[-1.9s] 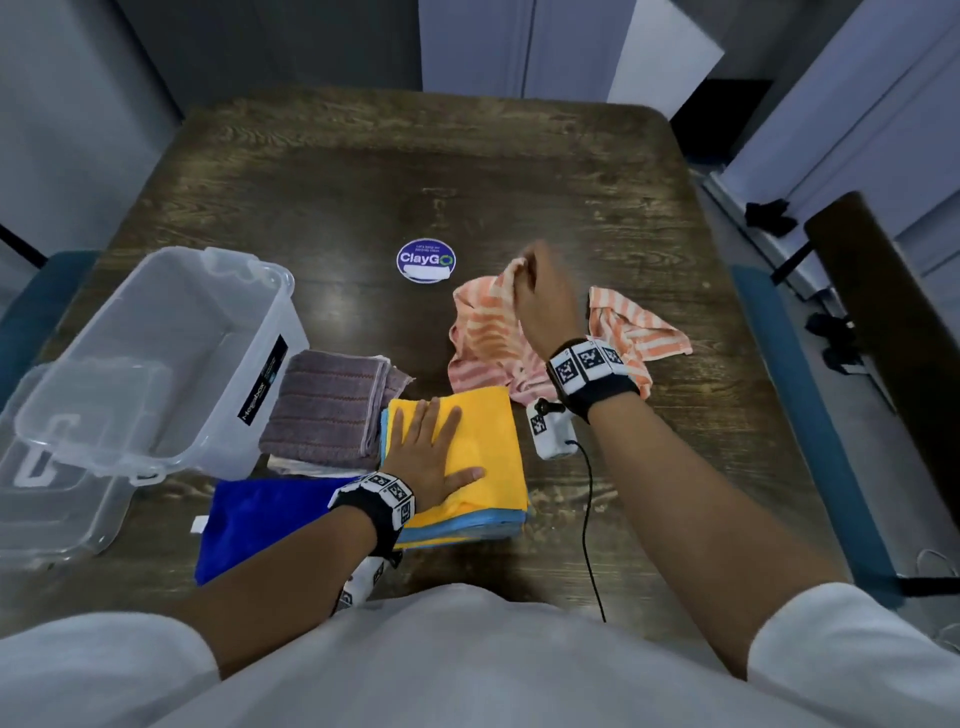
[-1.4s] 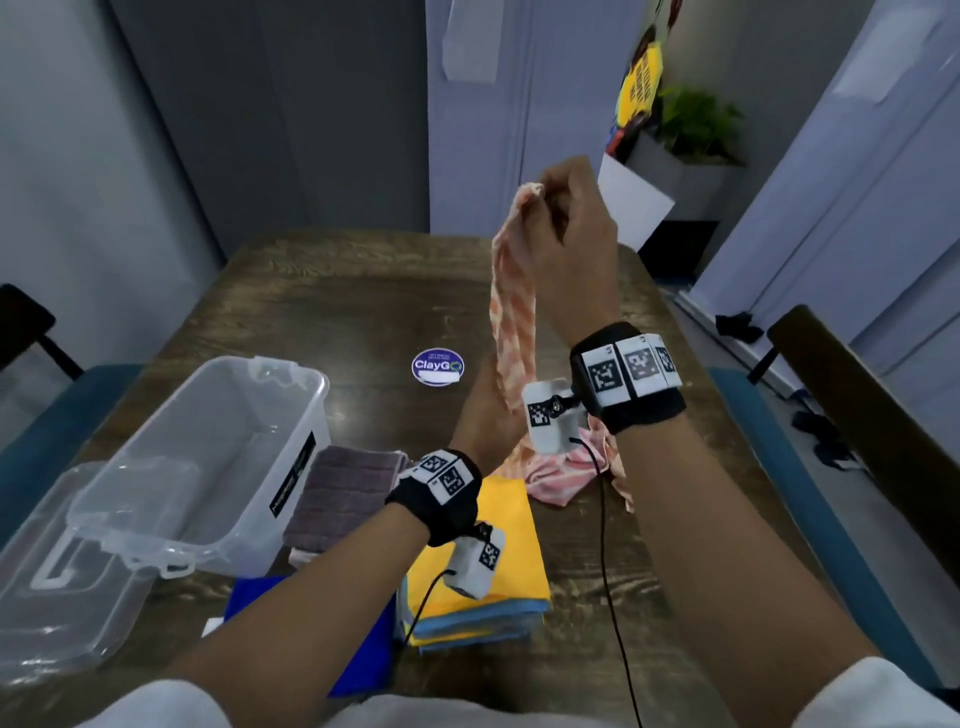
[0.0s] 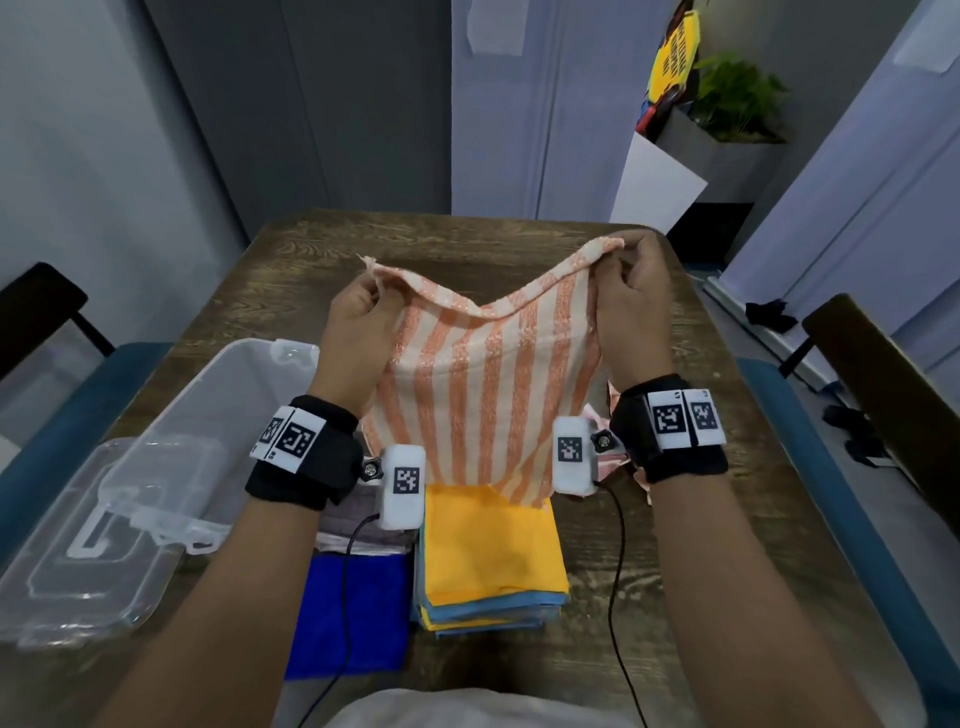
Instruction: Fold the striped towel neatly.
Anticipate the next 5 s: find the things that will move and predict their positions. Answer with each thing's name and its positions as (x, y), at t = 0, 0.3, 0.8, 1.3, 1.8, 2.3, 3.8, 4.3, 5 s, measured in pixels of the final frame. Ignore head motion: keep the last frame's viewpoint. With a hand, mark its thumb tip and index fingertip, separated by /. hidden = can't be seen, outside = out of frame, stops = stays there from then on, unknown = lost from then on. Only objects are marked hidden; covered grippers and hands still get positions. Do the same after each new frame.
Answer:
orange and white striped towel: (483, 387) (481, 470) (479, 534) (480, 530) (480, 514) (479, 503) (449, 370) (403, 365) (442, 367)
left hand: (399, 274)/(422, 287) (432, 384)/(440, 405) (490, 482)/(492, 447) (502, 471)/(490, 467) (497, 443)/(488, 434) (485, 415)/(504, 417) (384, 257)/(387, 263) (361, 251)/(365, 255) (348, 245)/(353, 248)
right hand: (609, 251)/(600, 248) (544, 368)/(538, 371) (507, 456)/(512, 476) (527, 501)/(549, 514) (514, 454)/(512, 457) (521, 415)/(508, 423) (501, 405)/(497, 371) (464, 398)/(482, 360) (532, 331)/(537, 343)

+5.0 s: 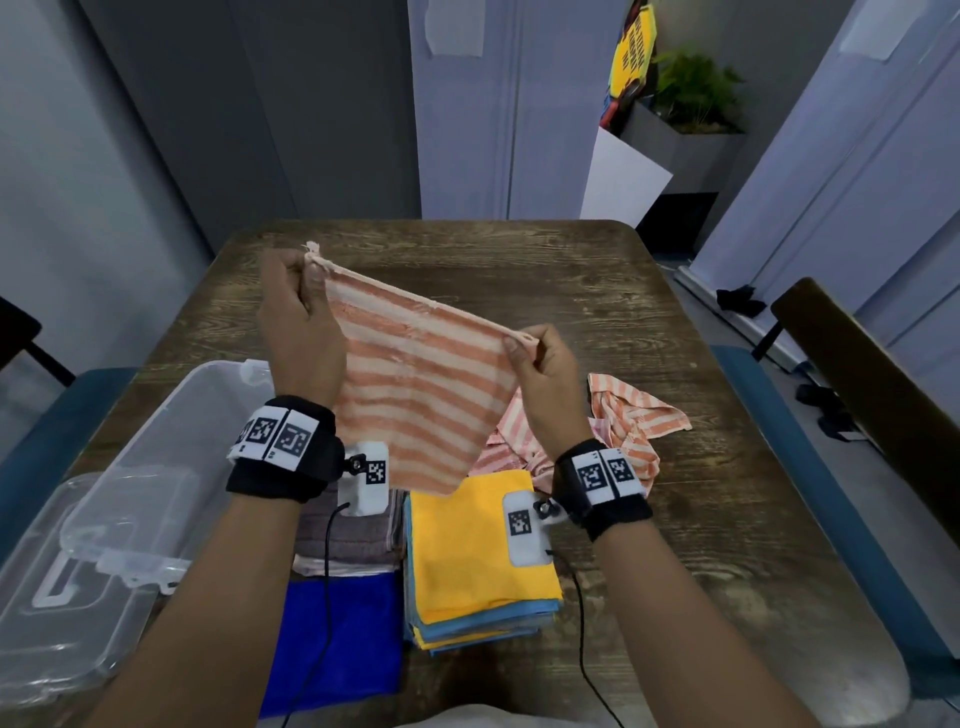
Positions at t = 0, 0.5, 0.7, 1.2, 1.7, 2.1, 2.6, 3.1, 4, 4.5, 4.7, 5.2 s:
orange and white striped towel: (417, 383) (455, 391) (462, 415) (495, 430) (482, 439) (495, 437) (499, 436) (490, 403) (494, 416) (388, 443) (356, 476) (306, 560)
left hand: (309, 264)/(315, 267) (347, 298)/(352, 305) (362, 314)/(366, 323) (475, 354)/(472, 361) (479, 352)/(479, 364) (475, 342)/(480, 351) (504, 354)/(500, 348) (473, 320)/(480, 325) (489, 314)/(468, 327) (328, 355)/(308, 379) (273, 396)/(267, 415) (215, 534)/(214, 548)
right hand: (507, 339)/(513, 351) (545, 331)/(556, 346) (546, 342)/(561, 363) (495, 353)/(488, 373) (514, 348)/(477, 367) (506, 363)/(490, 367) (497, 368)/(500, 367) (522, 358)/(519, 347) (482, 394)/(501, 373) (463, 466)/(465, 463) (431, 457)/(439, 479) (376, 491)/(370, 508)

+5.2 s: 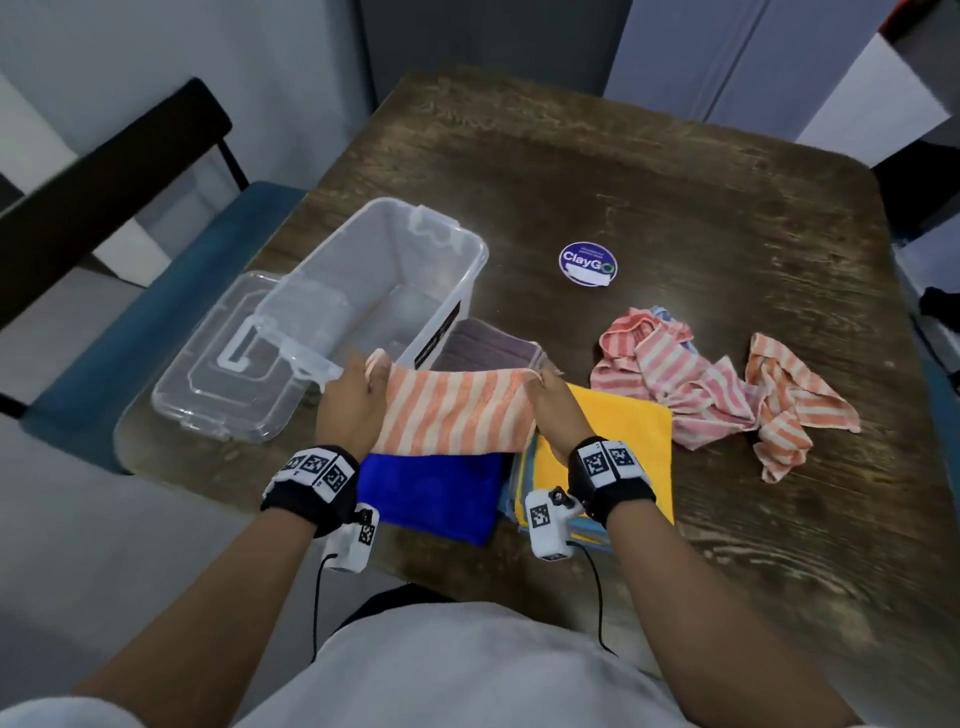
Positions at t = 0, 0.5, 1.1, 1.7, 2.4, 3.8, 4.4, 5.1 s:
orange and white striped towel: (453, 411) (401, 450) (399, 440) (411, 444) (543, 484) stops
pink and white striped towel: (690, 383) (690, 383) (690, 383) (690, 383) (690, 383) (694, 399) (728, 369) (722, 310)
left hand: (383, 359)/(376, 371) (359, 419)/(346, 432) (369, 435)/(351, 426) (420, 479)/(404, 426) (520, 381)/(520, 378) (665, 467)/(651, 407) (762, 285)/(799, 268) (779, 215)/(794, 198)
right hand: (526, 373)/(512, 387) (479, 434)/(482, 426) (482, 473)/(483, 445) (445, 477)/(437, 449) (556, 418)/(540, 423) (684, 434)/(681, 438) (798, 275)/(779, 278) (889, 229)/(879, 248)

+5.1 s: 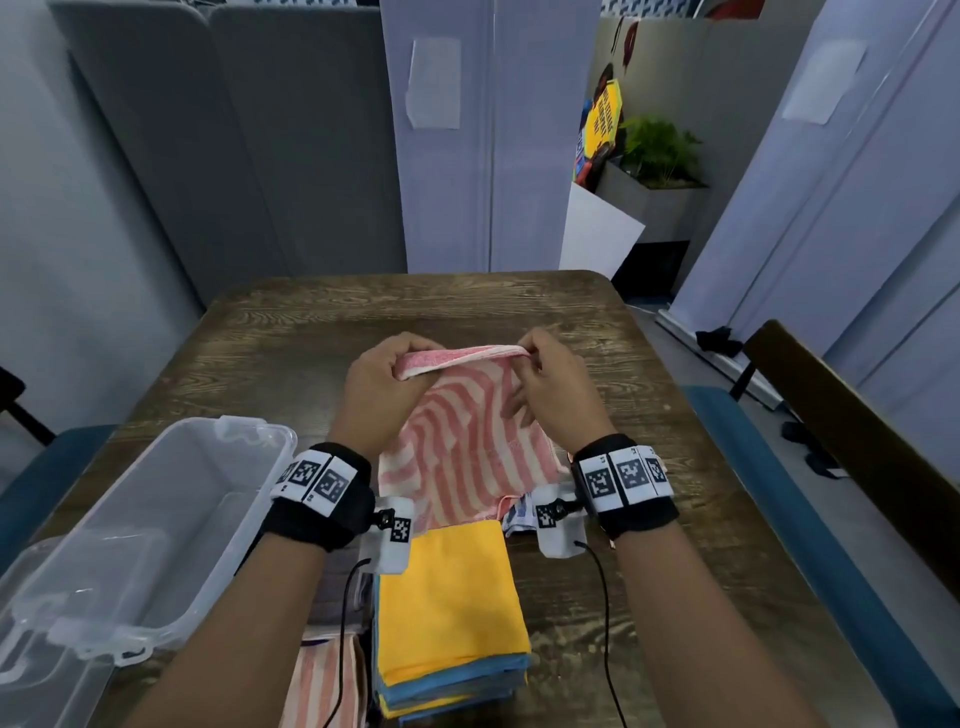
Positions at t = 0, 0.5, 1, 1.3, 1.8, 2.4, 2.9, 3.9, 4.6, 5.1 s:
pink and white striped towel: (465, 435) (464, 415) (471, 453) (500, 448) (429, 440) (450, 442) (504, 523) (494, 469) (470, 408) (472, 427)
left hand: (443, 368)/(445, 356) (392, 372)/(390, 376) (418, 382)/(409, 381) (423, 438)/(437, 419) (297, 304)/(300, 340) (340, 342)/(338, 364) (504, 461)/(516, 454) (477, 404)/(493, 397) (398, 330)/(417, 343) (390, 335)/(401, 352)
right hand: (519, 354)/(519, 369) (559, 361)/(559, 383) (571, 396)/(572, 419) (588, 388)/(589, 415) (538, 454)/(558, 472) (551, 438)/(553, 452) (509, 464)/(497, 457) (519, 459)/(515, 449) (563, 397)/(544, 381) (574, 369)/(558, 378)

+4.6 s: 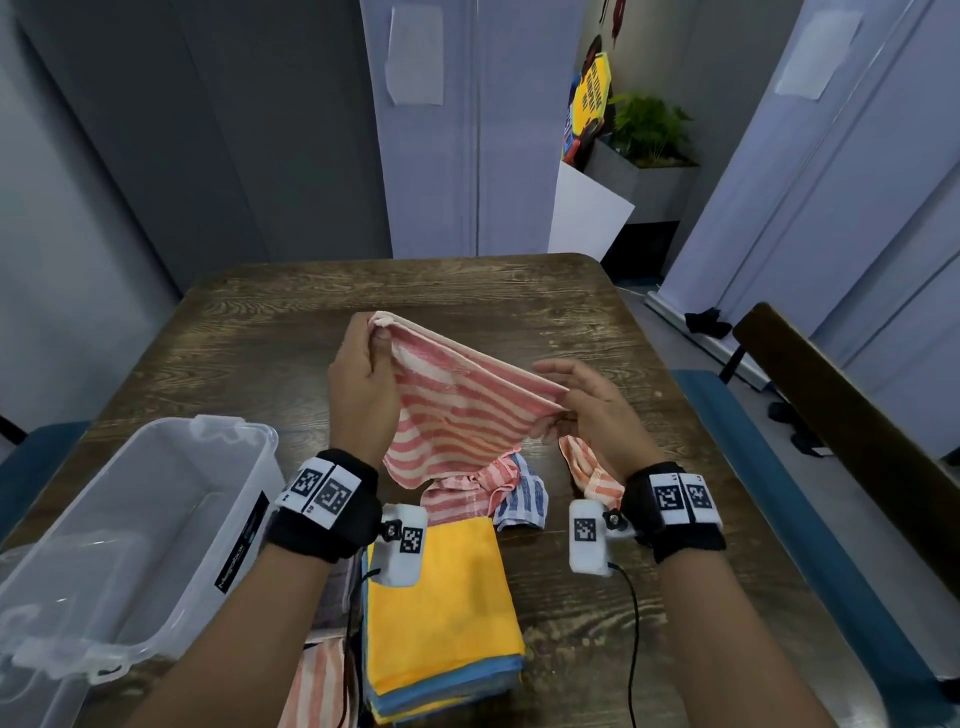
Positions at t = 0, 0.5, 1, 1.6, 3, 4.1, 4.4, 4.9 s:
pink and white striped towel: (458, 405) (461, 426) (495, 473) (481, 464) (426, 414) (528, 442) (513, 442) (513, 435)
left hand: (378, 328)/(399, 341) (369, 333)/(382, 351) (488, 392)/(470, 358) (494, 384)/(477, 397) (307, 293)/(316, 305) (515, 369)/(524, 371) (515, 357)/(507, 344) (487, 352)/(505, 358)
right hand: (556, 393)/(536, 377) (567, 365)/(550, 375) (498, 380)/(475, 400) (491, 376)/(498, 389) (534, 403)/(534, 411) (519, 366)/(523, 356) (511, 361)/(513, 359) (522, 358)/(515, 359)

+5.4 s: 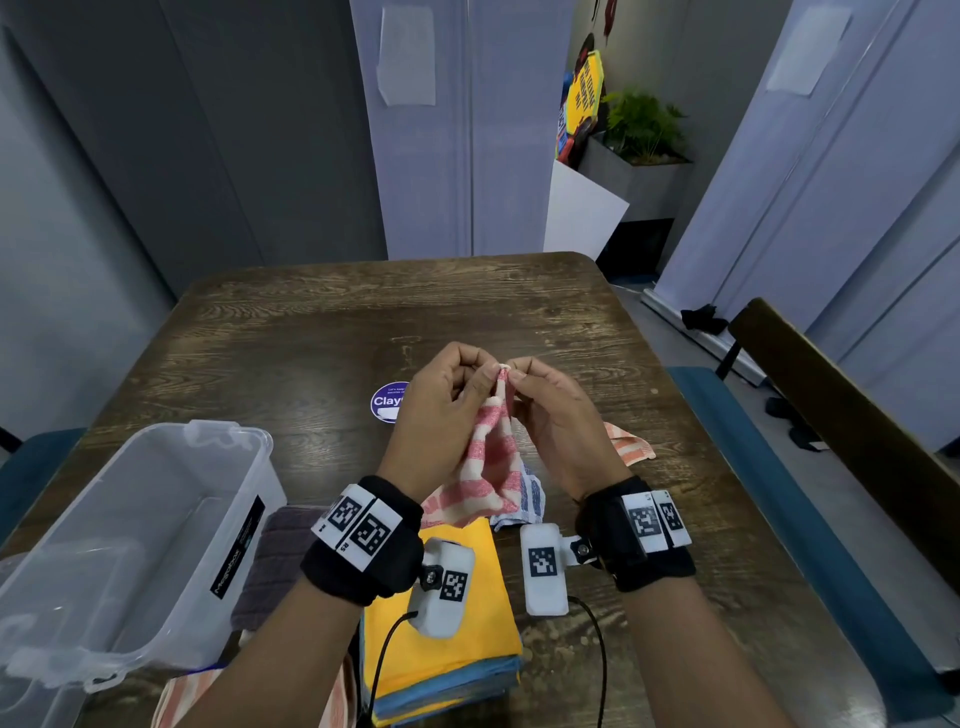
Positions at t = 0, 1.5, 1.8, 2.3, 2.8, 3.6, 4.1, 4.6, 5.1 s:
pink and white striped towel: (485, 458) (499, 457) (503, 453) (456, 375) (468, 405) (458, 451) (396, 453) (276, 628) (245, 712)
left hand: (493, 366)/(498, 370) (499, 378)/(496, 372) (507, 382)/(514, 382) (429, 308)/(415, 306) (402, 324)/(413, 338) (445, 372)/(433, 376) (323, 377)/(309, 386) (166, 632)/(161, 647) (160, 691)/(145, 714)
right hand: (513, 374)/(501, 383) (518, 369)/(496, 370) (509, 367)/(504, 371) (511, 360)/(516, 351) (507, 337)/(509, 322) (456, 430)/(449, 425) (462, 468)/(452, 474) (351, 571)/(348, 559) (324, 662)/(318, 615)

